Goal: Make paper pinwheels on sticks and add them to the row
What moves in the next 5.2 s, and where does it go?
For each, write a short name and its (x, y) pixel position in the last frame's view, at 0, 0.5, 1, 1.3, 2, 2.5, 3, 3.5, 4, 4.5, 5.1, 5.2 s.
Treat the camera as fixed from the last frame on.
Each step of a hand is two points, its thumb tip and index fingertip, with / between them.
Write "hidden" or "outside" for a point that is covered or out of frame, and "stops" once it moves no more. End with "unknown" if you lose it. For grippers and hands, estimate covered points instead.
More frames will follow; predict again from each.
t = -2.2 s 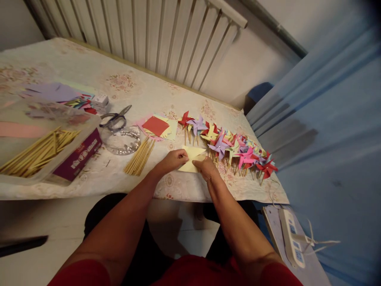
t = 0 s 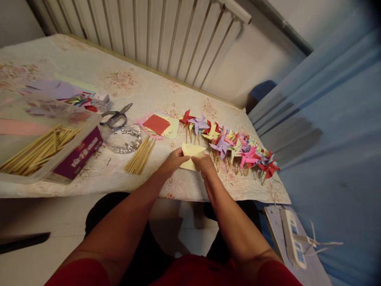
pale yellow pinwheel paper: (192, 156) (191, 156) (186, 152) (187, 152) (185, 151) (185, 150) (189, 151) stops
left hand: (192, 157)/(192, 152) (191, 157)/(192, 152) (187, 151)/(188, 147) (187, 152)/(188, 148) (186, 151)/(186, 145) (186, 152)/(187, 147) (188, 154)/(189, 149) stops
right hand: (191, 158)/(190, 156) (190, 157)/(190, 154) (202, 158)/(202, 154) (200, 161)/(197, 157) (199, 165)/(201, 163) (196, 166)/(197, 159) (193, 163)/(192, 158) (191, 157)/(191, 159) (191, 157)/(192, 159) (191, 157)/(191, 160) (191, 157)/(191, 160) (196, 153)/(196, 155)

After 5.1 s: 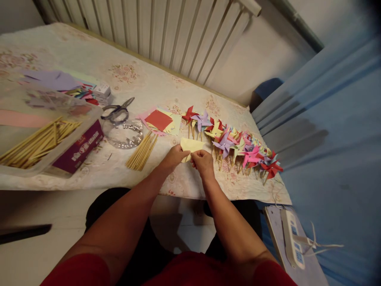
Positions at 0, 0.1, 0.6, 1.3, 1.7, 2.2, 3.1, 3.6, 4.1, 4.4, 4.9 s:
pale yellow pinwheel paper: (191, 149) (191, 148) (194, 159) (194, 159) (195, 150) (191, 150) (188, 150) stops
left hand: (191, 153)/(194, 148) (191, 153)/(194, 147) (192, 162)/(196, 159) (193, 158)/(193, 158) (193, 149)/(193, 150) (191, 151)/(191, 148) (189, 150)/(190, 146) (192, 150)/(193, 149) unknown
right hand: (194, 154)/(193, 157) (198, 151)/(199, 152) (196, 158)/(198, 156) (196, 160)/(194, 159) (196, 149)/(195, 147) (191, 150)/(190, 147) (198, 158)/(194, 155) stops

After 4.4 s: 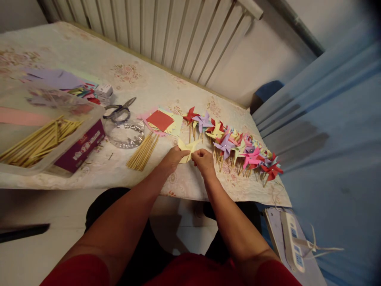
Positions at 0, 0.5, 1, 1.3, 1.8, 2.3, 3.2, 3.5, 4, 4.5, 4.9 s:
pale yellow pinwheel paper: (189, 150) (189, 150) (189, 150) (189, 149) (192, 154) (192, 160) (190, 151) stops
left hand: (192, 152)/(193, 148) (192, 153)/(192, 148) (192, 152)/(192, 148) (192, 151)/(193, 149) (192, 158)/(195, 156) (192, 163)/(194, 161) (192, 151)/(192, 148) (192, 152)/(192, 149) stops
right hand: (193, 155)/(194, 157) (193, 155)/(194, 158) (192, 153)/(193, 157) (192, 152)/(193, 157) (199, 152)/(200, 142) (196, 160)/(198, 163) (193, 150)/(192, 152) (192, 151)/(192, 153) (206, 152)/(206, 151) (206, 160)/(202, 158) (205, 161)/(201, 159)

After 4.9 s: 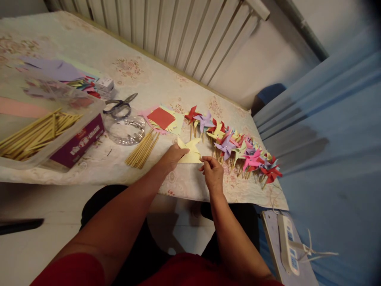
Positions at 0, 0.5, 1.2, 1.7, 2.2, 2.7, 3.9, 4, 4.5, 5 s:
right hand: (206, 161)/(202, 159) (201, 162)/(197, 156) (196, 158)/(194, 159) (197, 157)/(196, 160) (197, 158)/(197, 160) (196, 156)/(196, 160) (208, 159)/(206, 160) (210, 160)/(209, 161) (209, 166)/(206, 167) (207, 167)/(205, 167)

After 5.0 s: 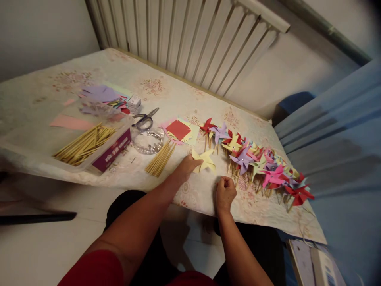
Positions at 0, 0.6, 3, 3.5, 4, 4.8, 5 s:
right hand: (223, 179)/(220, 180) (222, 180)/(219, 180) (150, 144)/(147, 141) (148, 142)/(146, 139) (197, 162)/(195, 164) (213, 189)/(209, 190) (214, 189)/(209, 191)

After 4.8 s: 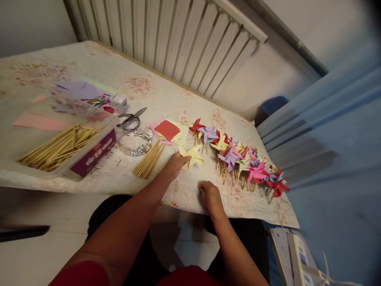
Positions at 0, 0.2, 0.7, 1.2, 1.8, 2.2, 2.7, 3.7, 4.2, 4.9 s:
small silver pin: hidden hidden hidden (199, 169) (194, 161) (195, 161) (194, 161) hidden hidden hidden
right hand: (202, 188)/(198, 190) (203, 188)/(199, 190) (203, 188)/(201, 189) (203, 173)/(201, 175) (197, 161)/(195, 163) stops

